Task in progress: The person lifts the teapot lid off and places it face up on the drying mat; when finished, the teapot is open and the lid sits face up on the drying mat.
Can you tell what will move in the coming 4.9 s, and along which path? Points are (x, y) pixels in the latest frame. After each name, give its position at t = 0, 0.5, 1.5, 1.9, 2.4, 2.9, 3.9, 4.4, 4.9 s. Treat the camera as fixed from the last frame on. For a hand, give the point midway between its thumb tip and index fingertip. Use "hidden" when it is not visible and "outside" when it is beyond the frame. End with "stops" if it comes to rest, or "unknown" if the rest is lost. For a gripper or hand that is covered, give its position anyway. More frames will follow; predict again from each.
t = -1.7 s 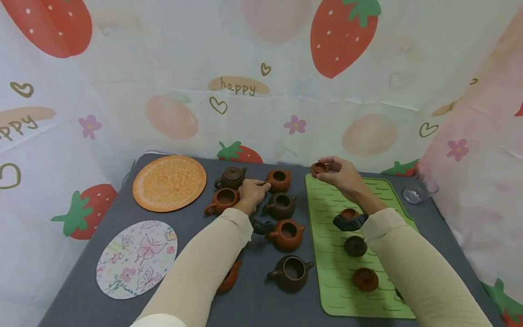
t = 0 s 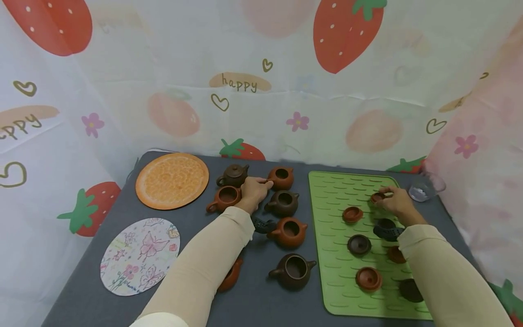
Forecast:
left hand: (268, 179) (268, 179) (264, 163) (240, 151) (222, 164) (221, 175) stops
right hand: (365, 194) (366, 197) (363, 174) (356, 167) (338, 162) (312, 156) (257, 162) (243, 165) (236, 168)

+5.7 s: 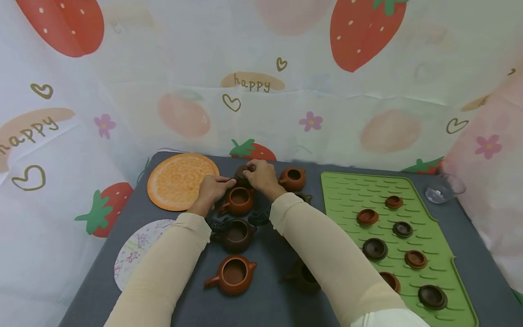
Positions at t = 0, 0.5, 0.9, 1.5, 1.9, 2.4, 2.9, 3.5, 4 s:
small dark brown teapot lid: (244, 171) (243, 170) (242, 171) (244, 169) (244, 168) (243, 168) (246, 166) (267, 165) (298, 168)
right hand: (243, 168) (244, 167) (243, 168) (245, 168) (247, 166) (243, 159) (244, 162) (263, 165) (291, 167)

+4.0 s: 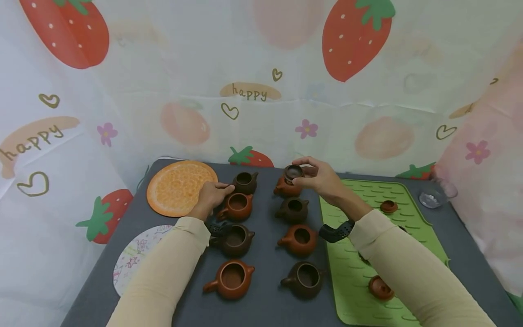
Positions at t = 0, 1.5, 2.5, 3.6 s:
small dark brown teapot lid: (293, 172) (345, 192) (346, 202) (347, 200)
right hand: (287, 172) (335, 189) (336, 197) (335, 197)

